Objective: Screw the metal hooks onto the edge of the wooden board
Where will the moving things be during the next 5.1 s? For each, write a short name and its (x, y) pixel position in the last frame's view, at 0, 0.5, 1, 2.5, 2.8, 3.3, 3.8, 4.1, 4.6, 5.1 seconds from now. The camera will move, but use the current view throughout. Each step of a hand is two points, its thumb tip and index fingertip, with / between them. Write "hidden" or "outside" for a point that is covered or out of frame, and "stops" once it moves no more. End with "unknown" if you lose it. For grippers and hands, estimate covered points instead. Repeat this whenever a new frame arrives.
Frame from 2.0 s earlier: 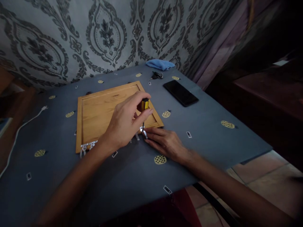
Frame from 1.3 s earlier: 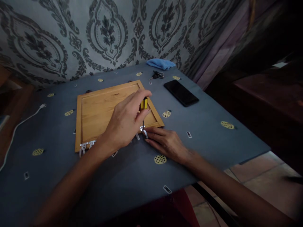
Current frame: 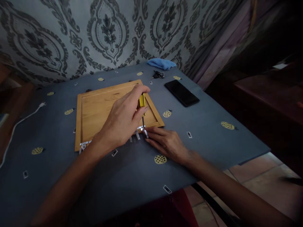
yellow and black screwdriver: (142, 106) (144, 108) (146, 108) (147, 110) (148, 109) (146, 112) (145, 109) (147, 110) (145, 109) (145, 108)
left hand: (141, 108)/(150, 94) (142, 109)/(152, 97) (146, 110)/(154, 98) (148, 110)/(152, 103) (146, 111)/(152, 103) (147, 113)/(157, 107) (147, 110)/(154, 103) (146, 111)/(156, 104) (144, 110)/(157, 99) (142, 109)/(152, 99)

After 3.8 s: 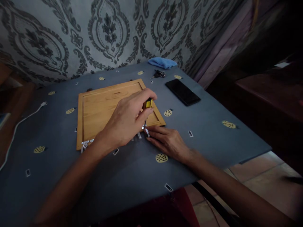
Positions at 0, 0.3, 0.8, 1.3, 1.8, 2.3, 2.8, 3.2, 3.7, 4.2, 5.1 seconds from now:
yellow and black screwdriver: (147, 108) (149, 109) (147, 108) (146, 107) (147, 107) (148, 107) (148, 108) (148, 108) (149, 108) (147, 110) (138, 115)
left hand: (149, 108)/(156, 102) (148, 110)/(158, 102) (146, 109)/(159, 97) (144, 108)/(154, 98) (145, 108)/(156, 99) (146, 108)/(155, 99) (146, 110)/(156, 101) (150, 108)/(155, 101) (149, 110)/(157, 100) (150, 112)/(156, 104) (144, 101)/(146, 101)

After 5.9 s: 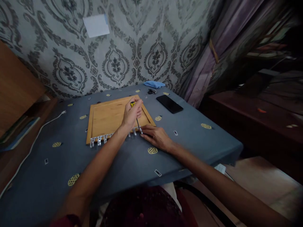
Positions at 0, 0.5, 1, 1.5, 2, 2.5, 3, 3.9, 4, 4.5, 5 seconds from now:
yellow and black screwdriver: (135, 112) (137, 110) (126, 106) (131, 109) (131, 110) (135, 110) (125, 107) (133, 114) (133, 113) (144, 106) (147, 106)
left hand: (144, 97)/(140, 104) (149, 99)/(146, 103) (135, 86)/(135, 97) (138, 91)/(138, 103) (138, 91)/(139, 104) (148, 97)/(146, 106) (134, 92)/(133, 101) (139, 113)/(133, 122) (139, 113)/(134, 121) (140, 119)/(137, 110) (145, 134)/(137, 128)
right hand: (140, 135)/(137, 133) (141, 134)/(137, 133) (141, 134)/(138, 133) (142, 134)/(138, 133) (142, 134)/(138, 134) (141, 134)/(137, 133) (142, 134)/(137, 132) (142, 135)/(137, 133) (144, 132)/(139, 130) (140, 107)/(140, 109) (143, 107)/(145, 109)

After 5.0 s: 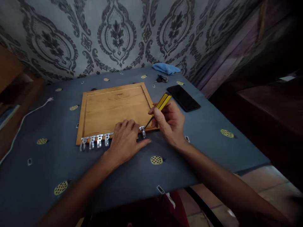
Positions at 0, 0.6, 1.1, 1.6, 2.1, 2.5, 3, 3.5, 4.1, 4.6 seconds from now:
yellow and black screwdriver: (159, 108) (155, 111) (151, 116) (157, 113) (156, 113) (155, 115) (153, 116) (153, 117) (149, 111) (149, 111)
left hand: (149, 139)/(139, 129) (148, 137)/(139, 130) (147, 137)/(139, 130) (148, 137)/(140, 130) (148, 137)/(140, 130) (148, 138)/(140, 130) (147, 138)/(139, 131) (147, 139)/(139, 131) (141, 143)/(137, 130) (148, 139)/(138, 129)
right hand: (153, 110)/(155, 110) (149, 114)/(150, 112) (143, 121)/(150, 119) (150, 115)/(153, 115) (149, 115)/(152, 114) (148, 120)/(150, 117) (145, 120)/(151, 118) (149, 119)/(146, 116) (146, 112)/(141, 109) (149, 108)/(142, 106)

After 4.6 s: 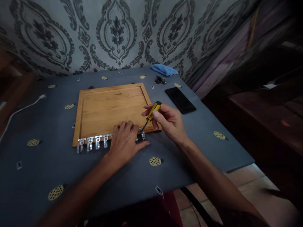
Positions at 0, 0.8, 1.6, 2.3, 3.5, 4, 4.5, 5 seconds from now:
yellow and black screwdriver: (151, 113) (145, 112) (151, 118) (152, 118) (153, 116) (151, 115) (152, 116) (150, 114)
left hand: (147, 141)/(137, 130) (146, 139)/(137, 131) (146, 139)/(137, 131) (146, 139)/(137, 131) (141, 140)/(142, 134) stops
right hand: (152, 111)/(143, 108) (140, 117)/(139, 112) (148, 119)/(143, 113) (144, 119)/(148, 118) (142, 120)/(152, 107) (143, 120)/(149, 112) (141, 120)/(144, 108) (141, 121)/(145, 104)

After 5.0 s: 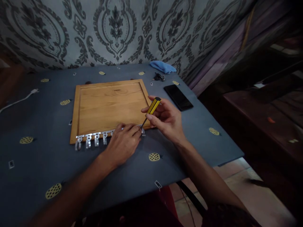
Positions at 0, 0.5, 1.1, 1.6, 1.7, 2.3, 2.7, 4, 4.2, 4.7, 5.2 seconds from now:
yellow and black screwdriver: (151, 110) (152, 110) (152, 109) (150, 108) (150, 109) (148, 111) (150, 112) (147, 113) (147, 112) (147, 113) (147, 115)
left hand: (140, 137)/(142, 131) (140, 137)/(141, 133) (154, 110)/(164, 99) (154, 108)/(160, 100) (153, 109)/(160, 100) (155, 110)/(150, 104) (152, 111)/(156, 100) (148, 113)/(154, 107) (149, 114)/(154, 107) (147, 114)/(156, 107) (149, 117)/(154, 111)
right hand: (143, 117)/(147, 100) (142, 116)/(143, 108) (143, 118)/(145, 121) (147, 148)/(140, 133) (145, 147)/(139, 133) (145, 145)/(139, 131) (145, 145)/(138, 131) stops

